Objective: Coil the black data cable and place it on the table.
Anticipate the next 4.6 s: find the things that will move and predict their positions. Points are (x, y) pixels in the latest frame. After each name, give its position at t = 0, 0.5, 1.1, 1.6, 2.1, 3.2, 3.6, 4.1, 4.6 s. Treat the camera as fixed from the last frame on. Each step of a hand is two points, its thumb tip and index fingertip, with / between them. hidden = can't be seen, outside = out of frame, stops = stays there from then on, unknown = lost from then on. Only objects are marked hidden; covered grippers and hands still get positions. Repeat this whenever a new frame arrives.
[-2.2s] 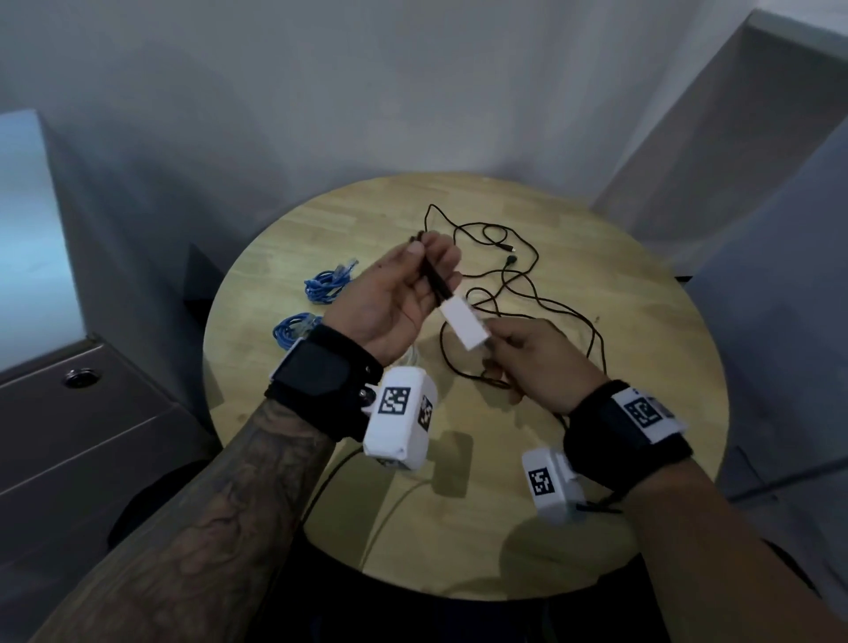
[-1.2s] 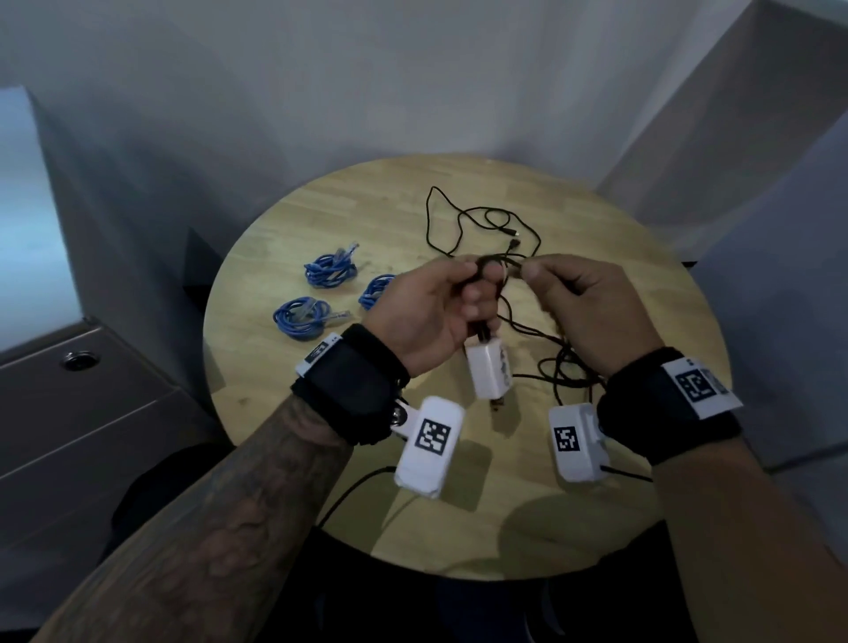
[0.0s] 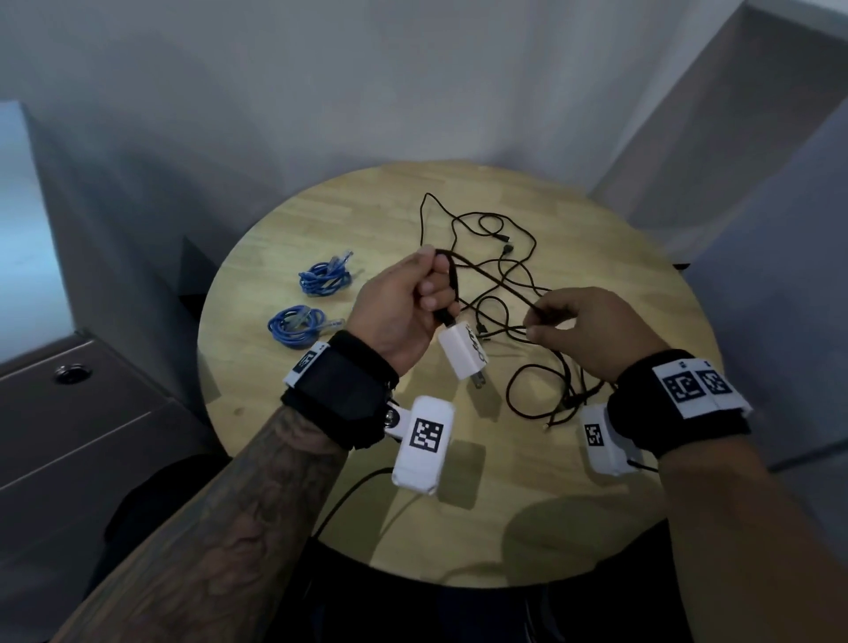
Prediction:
black cable with white charger: (450, 316) (431, 299) (434, 265) (479, 302) (414, 310) (467, 337) (478, 335) (458, 339) (458, 348)
left hand: (430, 248)/(445, 266) (403, 237)/(413, 250) (392, 230)/(411, 222) (477, 281)/(472, 315) (403, 234)/(412, 263) (474, 283)/(482, 312) (461, 274)/(482, 294) (460, 284)/(464, 289) (471, 301)/(473, 297)
right hand: (529, 330)/(529, 330) (547, 322)/(536, 299) (452, 346)/(440, 347) (495, 284)/(491, 276) (510, 300)/(511, 303) (504, 286)/(484, 281) (493, 304)/(491, 304) (495, 306)/(478, 298) (493, 304)/(484, 294)

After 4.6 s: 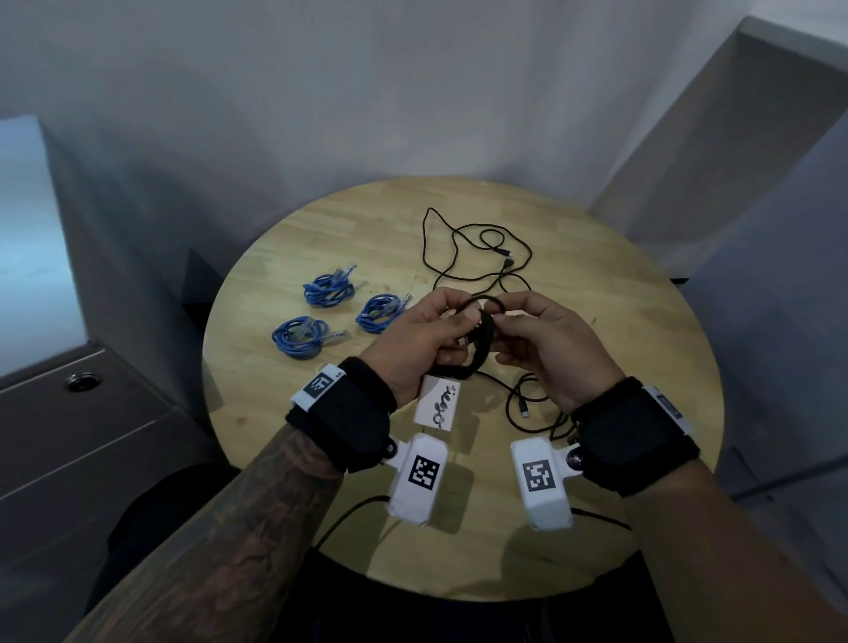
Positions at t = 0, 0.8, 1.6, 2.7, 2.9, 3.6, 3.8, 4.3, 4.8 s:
black cable with white charger: (460, 361) (469, 349) (480, 368) (467, 363) (470, 369) (479, 367) (469, 364) (472, 362) (408, 436)
long black USB cable: (505, 276) (505, 276) (505, 276) (505, 276) (505, 276) (505, 276) (505, 276) (505, 276) (517, 348)
left hand: (473, 315)/(475, 311) (469, 314)/(472, 305) (479, 317)/(495, 320) (457, 320)/(464, 317) (460, 315)/(464, 312) (466, 318)/(484, 298) (459, 311)/(473, 298) (451, 306)/(465, 315) (414, 380)/(429, 379)
right hand: (494, 317)/(485, 308) (481, 300)/(495, 288) (510, 289)/(499, 303) (494, 311)/(479, 319) (477, 305)/(473, 310) (489, 323)/(476, 327) (458, 339)/(470, 322) (492, 314)/(470, 313) (517, 380)/(525, 365)

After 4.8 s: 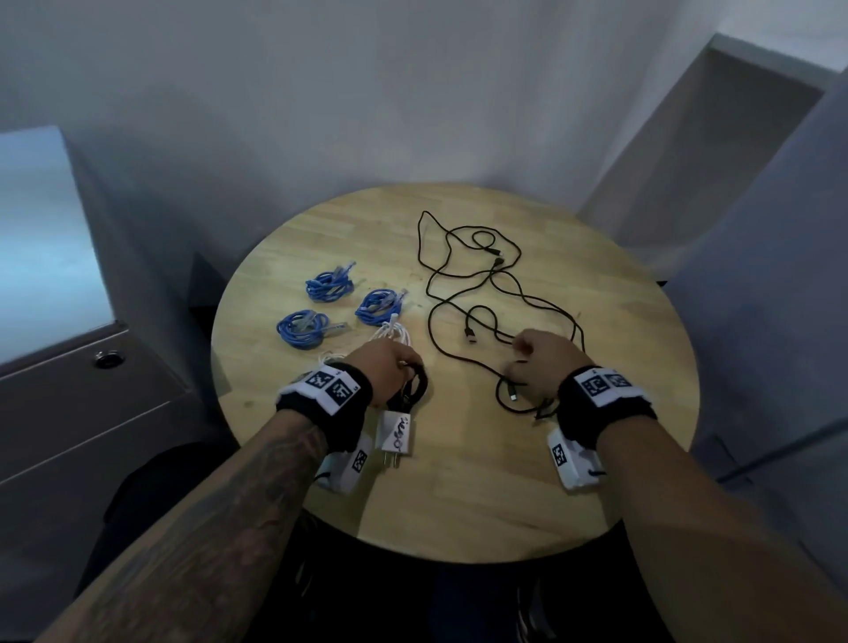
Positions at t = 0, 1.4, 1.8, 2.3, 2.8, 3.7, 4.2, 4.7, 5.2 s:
black cable with white charger: (403, 404) (392, 373) stops
long black USB cable: (504, 331) (475, 309) (451, 283) (446, 305) (478, 299) (448, 256) (456, 273) (481, 310) (448, 257)
left hand: (409, 365)/(423, 365) (459, 294)/(473, 302) (404, 264)/(409, 256) (428, 261)/(435, 255) (465, 291)/(450, 320) (385, 226)/(388, 248) (426, 251)/(439, 247) (475, 296)/(475, 321) (401, 242)/(390, 266)
right hand: (505, 365)/(514, 352) (487, 289)/(478, 281) (493, 308)/(480, 317) (466, 333)/(452, 330) (496, 290)/(506, 304) (528, 303)/(528, 313) (471, 309)/(457, 308) (487, 279)/(489, 317) (535, 254)/(534, 287)

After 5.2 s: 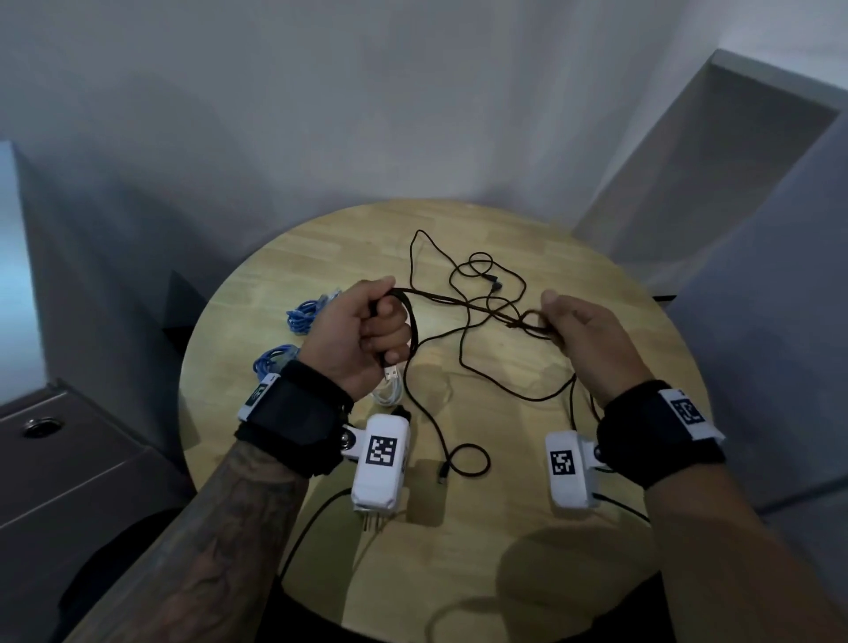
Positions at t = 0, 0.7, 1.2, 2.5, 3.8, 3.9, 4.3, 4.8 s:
long black USB cable: (444, 302) (470, 323) (461, 320) (492, 336) (444, 323) (445, 328) (412, 294) (408, 283)
left hand: (390, 282)/(377, 313) (432, 302)/(449, 313) (434, 300)/(450, 310) (479, 345)/(485, 368) (421, 286)/(443, 283) (421, 290)/(442, 286) (378, 266)/(392, 258) (378, 261)/(389, 255)
right hand: (541, 294)/(539, 331) (518, 341)/(504, 334) (491, 331)/(489, 349) (517, 333)/(520, 350) (463, 373)/(455, 381) (455, 396)/(450, 380) (509, 341)/(504, 355) (556, 302)/(542, 307)

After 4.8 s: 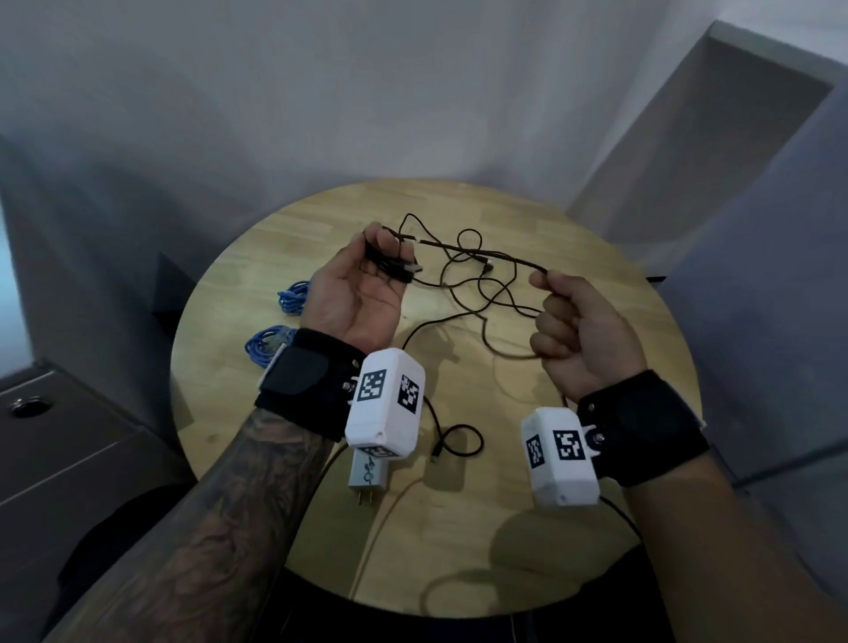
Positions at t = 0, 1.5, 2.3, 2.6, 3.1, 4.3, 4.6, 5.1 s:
long black USB cable: (400, 260) (457, 281) (397, 259) (427, 280) (431, 284) (404, 258) (404, 265) (415, 273)
thin black data cable: (435, 419) (435, 419) (450, 411) (464, 414) (526, 392) (529, 159) (522, 347) (503, 369)
left hand: (369, 237)/(381, 231) (452, 257)/(465, 263) (372, 231)/(394, 229) (422, 258)/(434, 274) (423, 263)/(435, 291) (394, 232)/(413, 251) (398, 234)/(418, 255) (413, 263)/(422, 282)
right hand: (549, 278)/(534, 283) (478, 326)/(475, 338) (431, 353)/(421, 354) (467, 287)/(450, 269) (486, 401)/(508, 352) (599, 75)/(592, 74) (518, 273)/(523, 292) (404, 315)/(417, 300)

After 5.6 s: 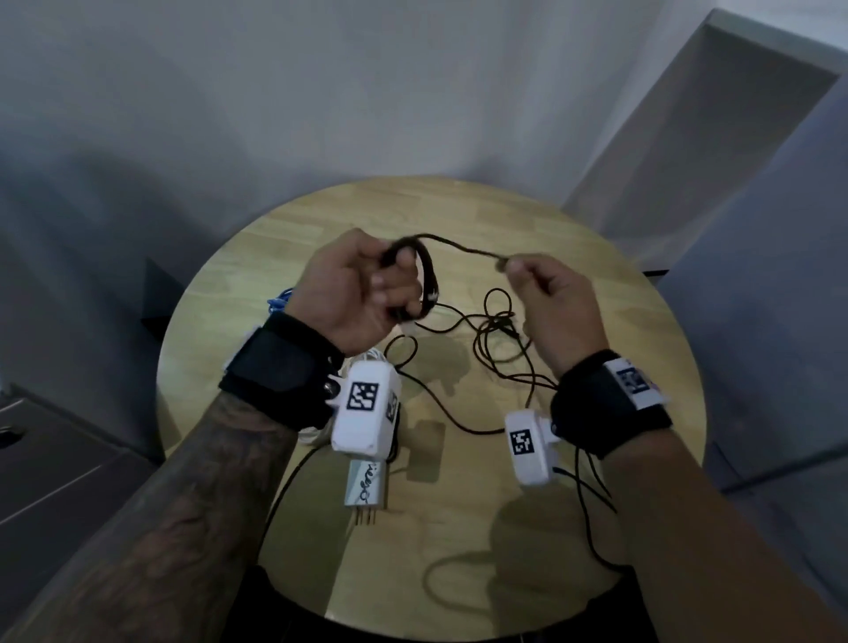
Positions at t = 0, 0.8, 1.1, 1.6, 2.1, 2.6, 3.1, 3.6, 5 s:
long black USB cable: (416, 273) (450, 289) (411, 249) (440, 279) (394, 248) (449, 286) (420, 265) (448, 282) (451, 301)
left hand: (395, 249)/(412, 262) (451, 279)/(440, 314) (382, 221)/(403, 220) (434, 268)/(444, 288) (369, 225)/(390, 217) (441, 273)/(446, 306) (398, 235)/(428, 241) (447, 281)/(454, 290) (434, 266)/(448, 292)
right hand: (514, 263)/(499, 267) (500, 262)/(489, 264) (472, 292)/(452, 300) (462, 285)/(456, 300) (439, 324)/(423, 332) (460, 284)/(452, 292) (460, 305)/(443, 306) (466, 301)/(454, 305) (461, 307)/(470, 321)

